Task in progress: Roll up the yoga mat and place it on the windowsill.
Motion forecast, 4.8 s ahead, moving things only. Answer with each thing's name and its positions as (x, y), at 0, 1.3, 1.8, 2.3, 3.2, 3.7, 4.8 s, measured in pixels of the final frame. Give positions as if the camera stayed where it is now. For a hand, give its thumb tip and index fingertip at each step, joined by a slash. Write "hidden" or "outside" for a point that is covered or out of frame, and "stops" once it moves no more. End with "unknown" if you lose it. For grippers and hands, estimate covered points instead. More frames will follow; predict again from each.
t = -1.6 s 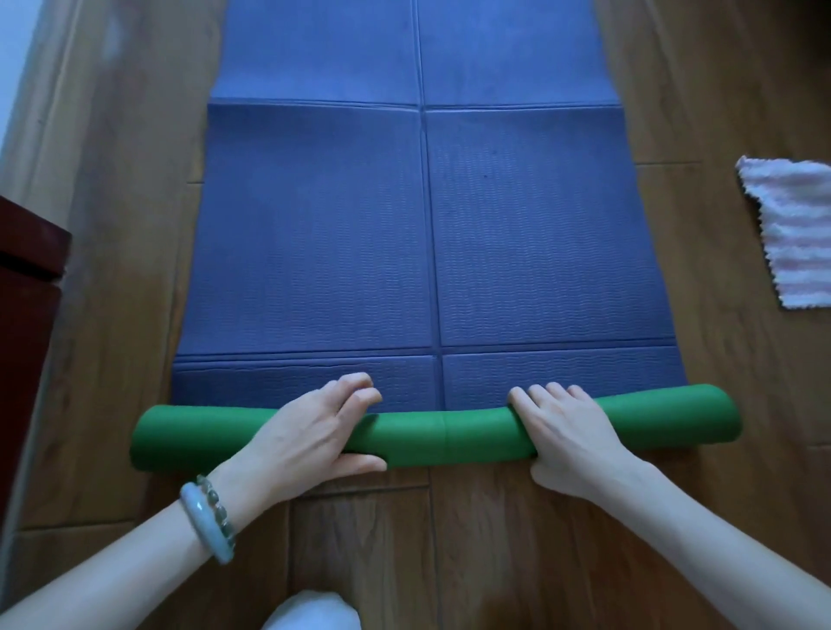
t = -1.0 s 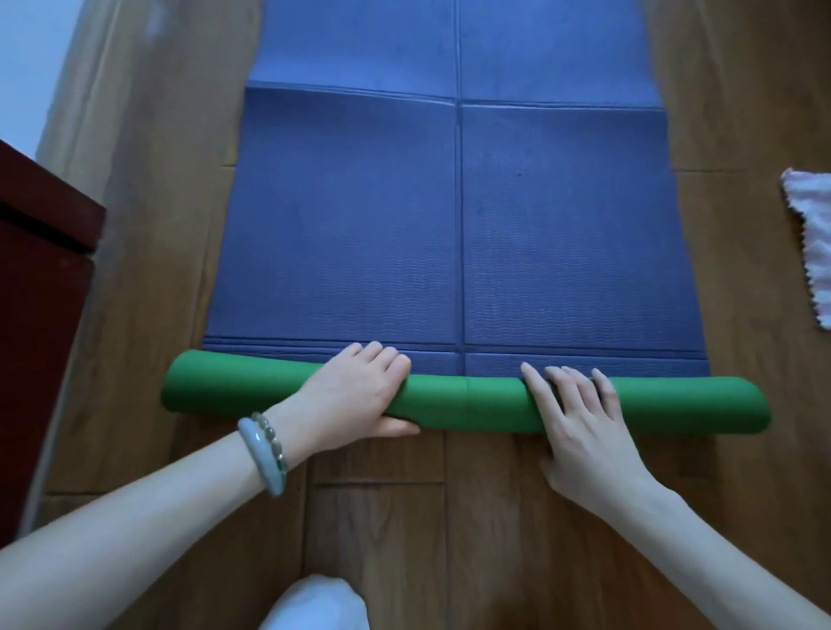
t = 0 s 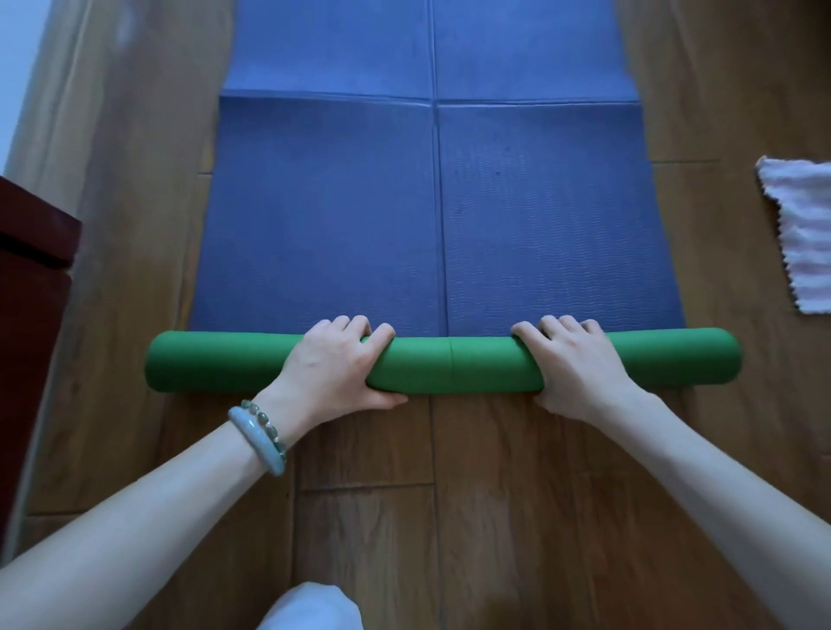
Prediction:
blue and green yoga mat: (441, 218) (426, 235) (426, 219) (426, 205) (428, 241) (426, 220) (420, 200)
left hand: (404, 400)/(374, 347) (384, 416)/(368, 337) (374, 383)/(376, 319) (336, 384)/(344, 304) (355, 449)/(357, 371) (342, 407)/(350, 337) (341, 393)/(346, 322)
right hand: (549, 399)/(526, 341) (514, 409)/(496, 345) (534, 391)/(511, 321) (516, 351)/(496, 298) (552, 438)/(517, 358) (535, 391)/(492, 314) (526, 389)/(497, 323)

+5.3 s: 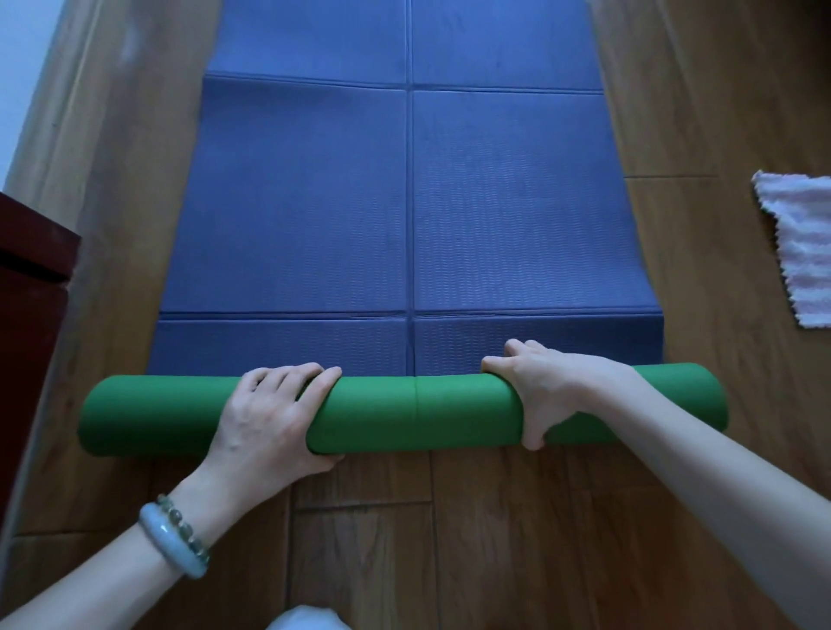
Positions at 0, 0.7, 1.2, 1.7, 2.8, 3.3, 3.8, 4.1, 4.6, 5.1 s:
blue and green yoga mat: (409, 247) (408, 236) (406, 207) (404, 194) (412, 233) (410, 207) (410, 185) (411, 171) (411, 228) (410, 241)
left hand: (337, 450)/(326, 374) (337, 442)/(326, 371) (332, 401)/(338, 326) (336, 370)/(336, 282) (320, 446)/(337, 362) (326, 420)/(326, 321) (342, 362)/(352, 284) (334, 374)/(328, 268) (304, 467)/(320, 361) (326, 455)/(347, 375)
right hand: (530, 449)/(489, 386) (544, 434)/(511, 350) (529, 383)/(485, 315) (533, 377)/(506, 290) (509, 468)/(476, 362) (492, 395)/(449, 315) (508, 370)/(481, 287) (491, 345)/(465, 262) (513, 442)/(468, 360) (504, 451)/(473, 332)

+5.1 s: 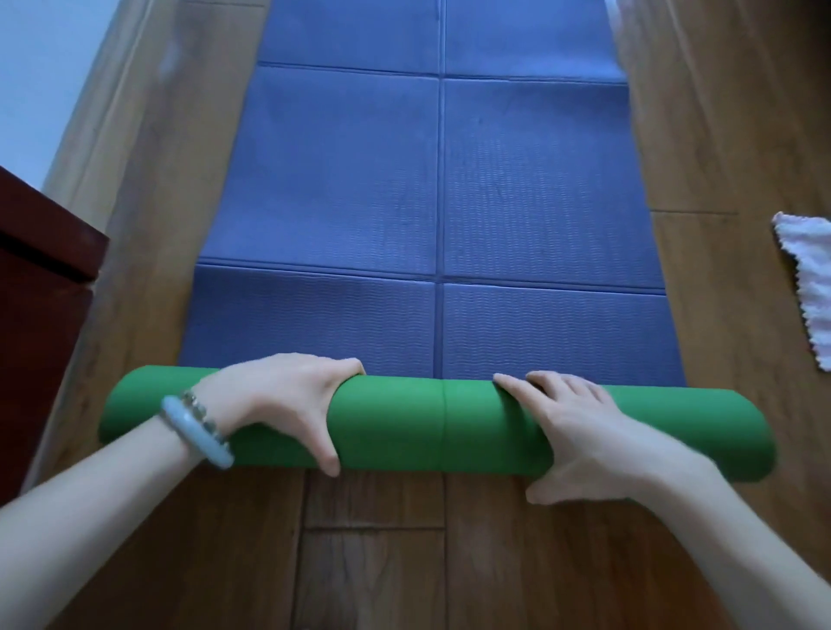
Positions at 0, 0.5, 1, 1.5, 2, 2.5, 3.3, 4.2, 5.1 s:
blue and green yoga mat: (439, 262) (441, 246) (438, 232) (440, 218) (437, 280) (437, 259) (441, 218) (444, 193) (445, 250)
left hand: (344, 474)/(367, 393) (345, 487)/(353, 355) (360, 400)/(378, 317) (341, 386)/(354, 287) (330, 483)/(361, 383) (344, 458)/(351, 335) (349, 400)/(372, 289) (351, 359)/(362, 243) (359, 414)/(382, 316)
right hand: (525, 481)/(496, 357) (525, 444)/(484, 353) (525, 420)/(510, 315) (523, 377)/(494, 292) (519, 483)/(483, 373) (500, 444)/(473, 341) (508, 393)/(491, 295) (510, 349)/(494, 248) (532, 428)/(481, 333)

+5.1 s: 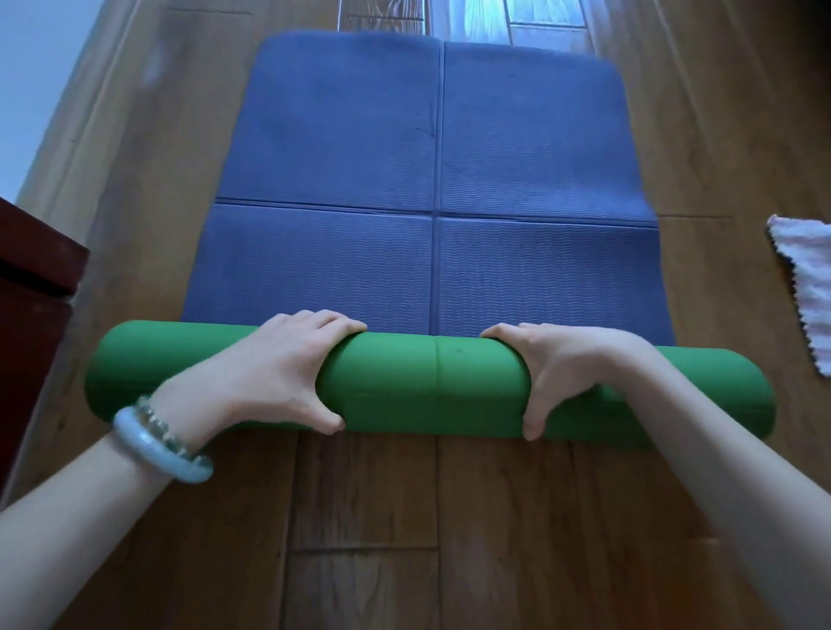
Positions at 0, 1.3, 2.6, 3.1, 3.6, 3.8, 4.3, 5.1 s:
blue and green yoga mat: (434, 260) (434, 230) (436, 280) (440, 266) (434, 297) (432, 306) (433, 288) (439, 281)
left hand: (345, 433)/(370, 328) (356, 370)/(378, 265) (334, 447)/(363, 322) (344, 409)/(365, 286) (336, 442)/(352, 328) (344, 457)/(364, 344) (363, 408)/(353, 305) (351, 373)/(378, 273)
right hand: (526, 444)/(472, 344) (514, 384)/(504, 279) (517, 428)/(486, 320) (511, 414)/(497, 307) (515, 439)/(473, 325) (512, 443)/(474, 321) (498, 405)/(466, 292) (504, 394)/(490, 274)

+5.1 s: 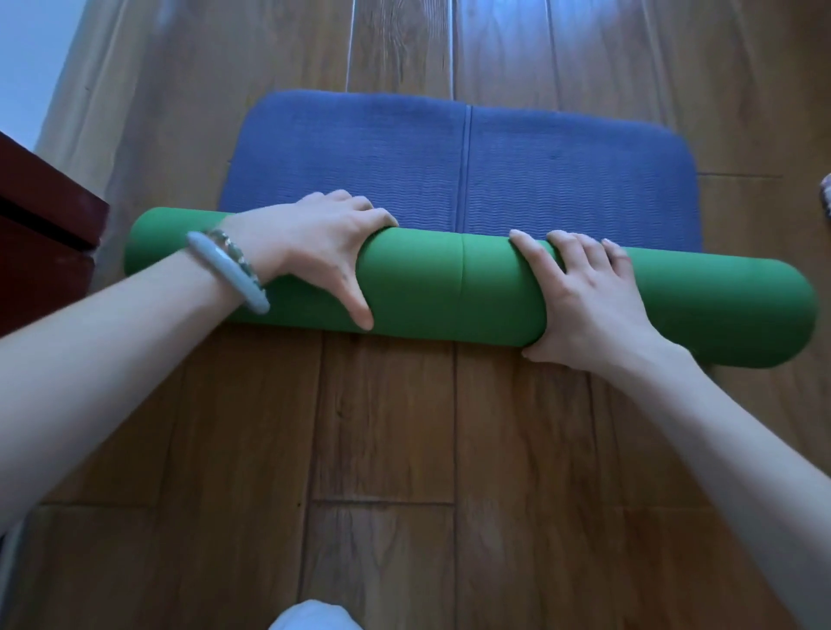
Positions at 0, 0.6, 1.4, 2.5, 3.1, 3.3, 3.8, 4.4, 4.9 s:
blue and green yoga mat: (464, 236) (460, 282) (460, 265) (455, 316) (455, 300) (458, 286) (457, 265) (455, 324) (449, 283)
left hand: (372, 328)/(399, 229) (351, 386)/(380, 273) (367, 386)/(378, 243) (348, 404)/(379, 279) (379, 381)/(398, 255) (403, 347)/(417, 230) (388, 326)/(431, 202) (392, 382)/(435, 254) (387, 356)/(403, 225)
right hand: (527, 356)/(518, 230) (535, 397)/(496, 278) (524, 352)/(495, 243) (543, 406)/(518, 288) (533, 355)/(498, 235) (519, 359)/(507, 234) (517, 324)/(495, 200) (508, 399)/(490, 278) (499, 340)/(469, 211)

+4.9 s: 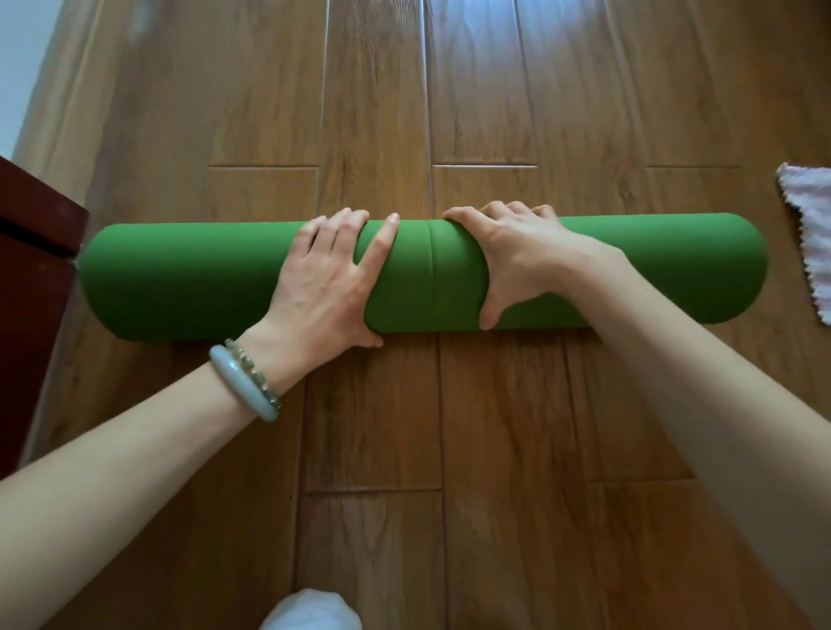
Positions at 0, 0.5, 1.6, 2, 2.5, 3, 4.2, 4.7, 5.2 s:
blue and green yoga mat: (428, 275) (418, 322) (406, 245) (413, 314) (398, 317) hidden hidden hidden hidden
left hand: (371, 349)/(381, 221) (377, 347)/(377, 268) (401, 294)/(386, 200) (419, 343)/(388, 282) (348, 365)/(358, 306) unknown
right hand: (478, 328)/(444, 206) (461, 354)/(429, 223) (468, 273)/(539, 238) (440, 246)/(465, 276) (465, 273)/(457, 279) unknown

